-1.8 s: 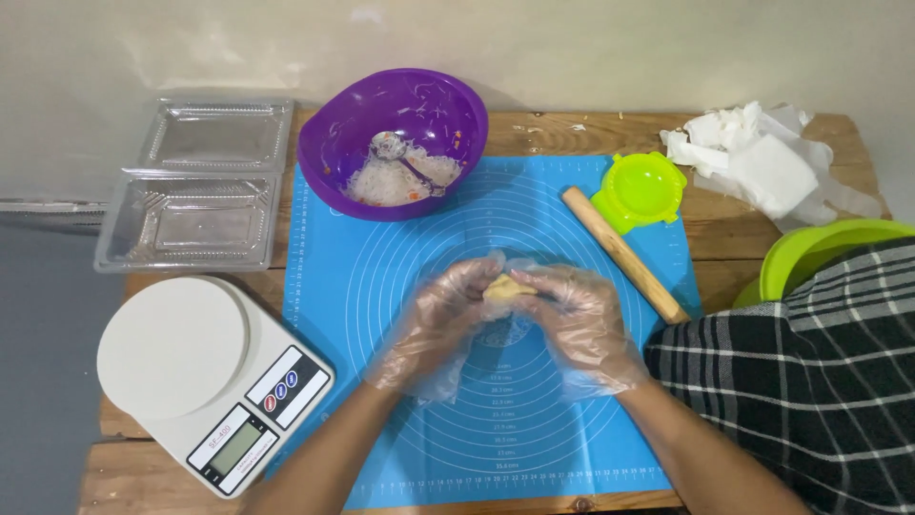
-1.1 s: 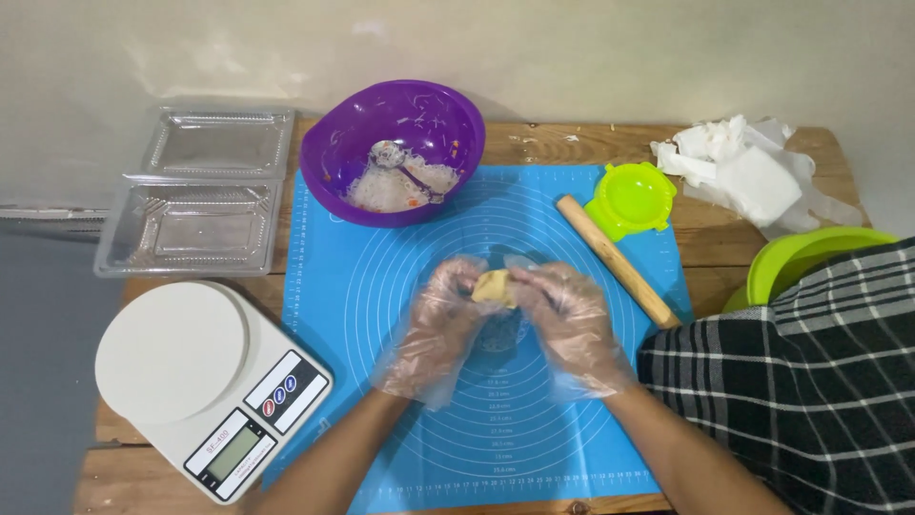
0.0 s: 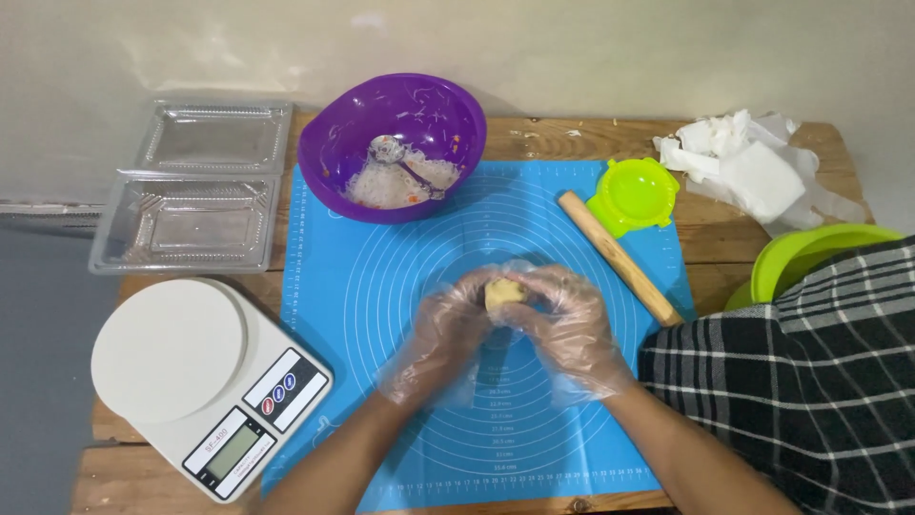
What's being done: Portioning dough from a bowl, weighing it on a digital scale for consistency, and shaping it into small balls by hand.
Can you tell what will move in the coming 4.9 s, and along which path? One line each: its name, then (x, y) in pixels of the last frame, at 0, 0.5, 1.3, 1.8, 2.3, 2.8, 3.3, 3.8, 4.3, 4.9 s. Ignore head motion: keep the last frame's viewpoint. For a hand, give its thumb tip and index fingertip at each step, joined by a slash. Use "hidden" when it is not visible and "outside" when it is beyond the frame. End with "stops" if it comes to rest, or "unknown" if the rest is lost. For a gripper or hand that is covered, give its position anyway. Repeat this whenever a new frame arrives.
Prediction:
left hand: (528, 313)/(518, 259) (527, 311)/(524, 285) (520, 287)/(518, 266) (538, 297)/(522, 285) (510, 312)/(497, 268) (525, 289)/(511, 246) (525, 290)/(517, 246) (517, 300)/(514, 256) (522, 302)/(519, 264) (532, 306)/(513, 276)
right hand: (490, 311)/(504, 271) (518, 290)/(524, 276) (509, 297)/(519, 266) (524, 291)/(514, 283) (518, 282)/(527, 277) (523, 281)/(524, 267) (516, 281)/(518, 278) (514, 287)/(517, 300) (517, 283)/(524, 277) (539, 269)/(529, 267)

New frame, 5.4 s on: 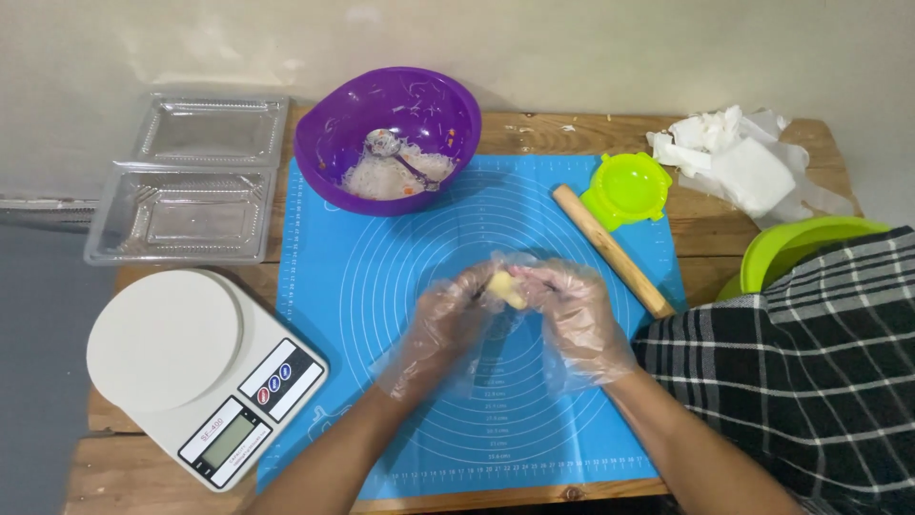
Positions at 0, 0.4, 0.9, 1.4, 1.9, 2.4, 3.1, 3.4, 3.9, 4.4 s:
small yellow dough piece: (505, 288) (505, 289) (500, 281) (506, 292) (498, 290) (504, 296) (516, 292) (533, 305) stops
left hand: (511, 292)/(511, 263) (525, 298)/(516, 278) (526, 300)/(523, 277) (502, 297)/(496, 263) (522, 301)/(506, 269) (525, 321)/(510, 312) (493, 285)/(451, 204) (462, 269)/(406, 205) (440, 253)/(375, 205) (443, 296)/(378, 202)
right hand: (512, 285)/(514, 269) (512, 276)/(517, 266) (517, 274)/(509, 272) (509, 276)/(517, 268) (491, 292)/(498, 280) (506, 278)/(512, 269) (514, 274)/(518, 262) (447, 390)/(468, 324) (429, 403)/(454, 332) (455, 396)/(449, 394)

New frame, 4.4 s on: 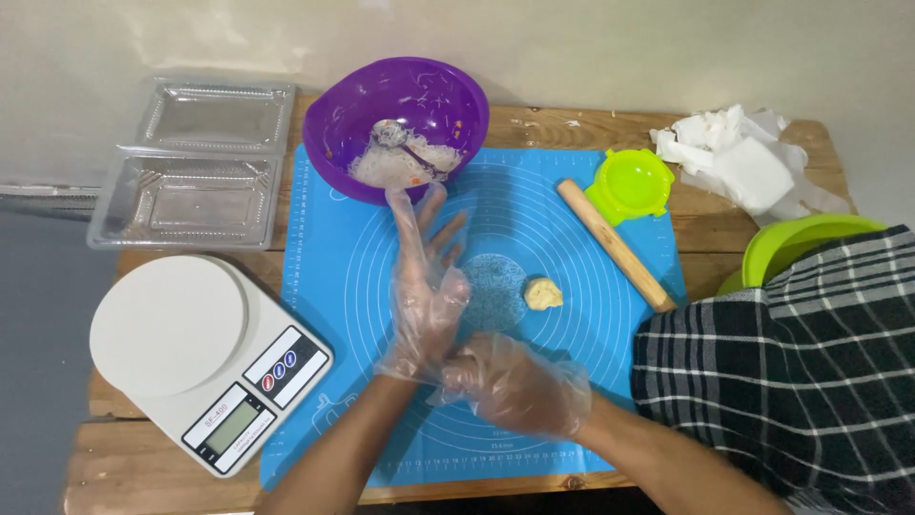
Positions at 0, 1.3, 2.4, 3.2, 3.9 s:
small yellow dough piece: (542, 293) (511, 281) (502, 290) (503, 294) (529, 286)
left hand: (457, 282)/(390, 189) (523, 279)/(525, 254) (519, 261)/(535, 253) (502, 266)/(525, 299) (528, 300)/(536, 257)
right hand: (458, 387)/(452, 386) (512, 296)/(518, 274) (498, 295)/(501, 278) (490, 315)/(498, 271) (540, 263)/(556, 256)

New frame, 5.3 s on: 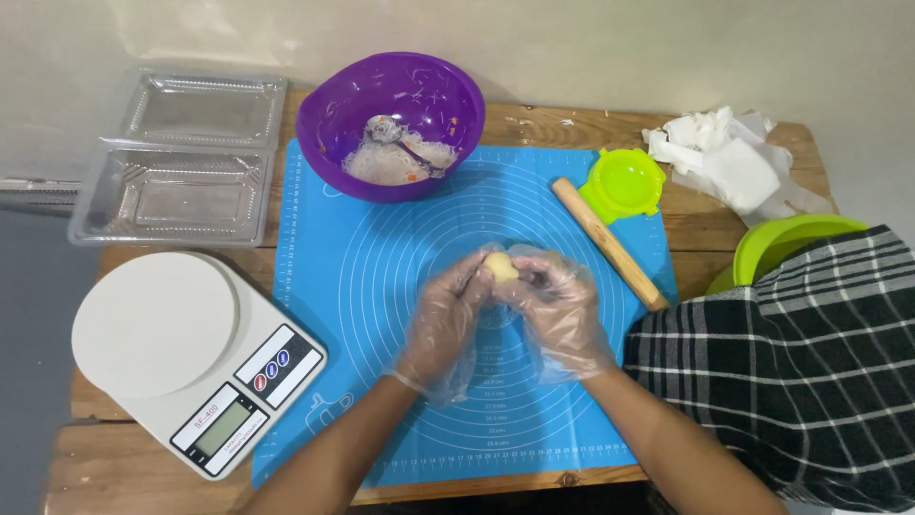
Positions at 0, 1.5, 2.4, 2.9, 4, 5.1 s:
left hand: (503, 267)/(504, 241) (514, 295)/(503, 242) (508, 271)/(510, 232) (504, 260)/(520, 241) (490, 261)/(507, 251) (493, 255)/(514, 258)
right hand: (482, 283)/(504, 258) (517, 260)/(519, 273) (504, 275)/(506, 264) (514, 264)/(511, 264) (516, 266)/(514, 271) (492, 293)/(503, 263)

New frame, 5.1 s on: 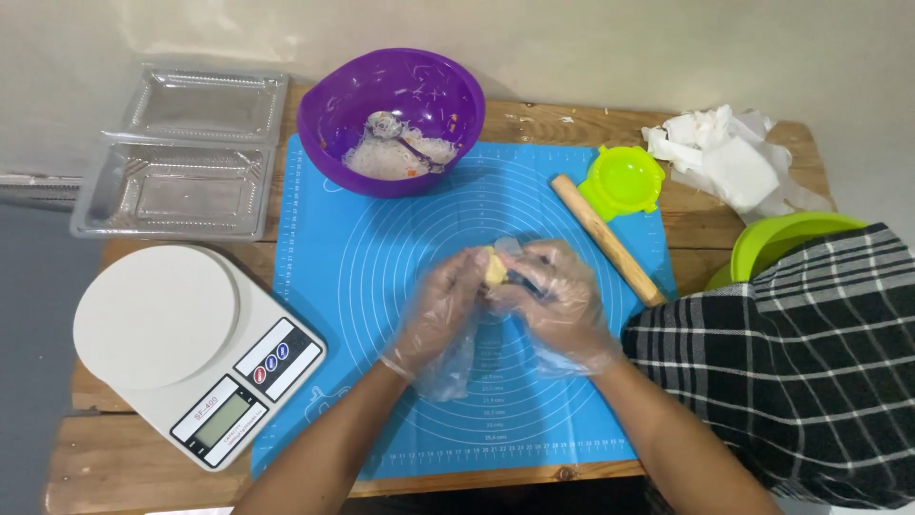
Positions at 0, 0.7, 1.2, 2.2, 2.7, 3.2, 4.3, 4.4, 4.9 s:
left hand: (494, 250)/(515, 253) (505, 269)/(520, 274) (493, 249)/(512, 254) (519, 270)/(522, 244) (490, 249)/(514, 266) (517, 267)/(522, 273) (495, 247)/(510, 257) (510, 250)/(523, 264) (493, 246)/(509, 265)
right hand: (493, 289)/(504, 258) (522, 249)/(517, 268) (502, 281)/(512, 249) (507, 263)/(509, 266) (492, 288)/(501, 252) (497, 270)/(500, 255) (486, 288)/(496, 254) (488, 301)/(494, 261) (494, 278)/(501, 268)

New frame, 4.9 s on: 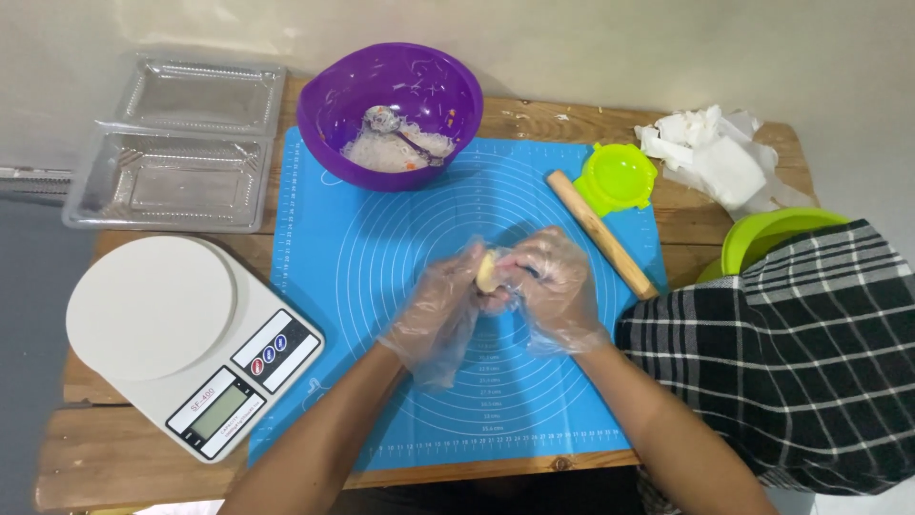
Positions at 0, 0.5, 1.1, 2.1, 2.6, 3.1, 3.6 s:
small yellow dough piece: (488, 270) (501, 266) (497, 264) (507, 259) (506, 299) (503, 307) (501, 316)
left hand: (492, 238)/(508, 257) (494, 238)/(506, 232) (489, 237)/(496, 245) (501, 252)/(504, 220) (514, 327)/(510, 287) (557, 325)/(537, 313) (503, 330)/(501, 329)
right hand: (492, 270)/(499, 261) (519, 233)/(506, 254) (494, 255)/(495, 261) (519, 245)/(520, 237) (557, 258)/(548, 251) (620, 274)/(611, 267) (628, 264)/(626, 250)

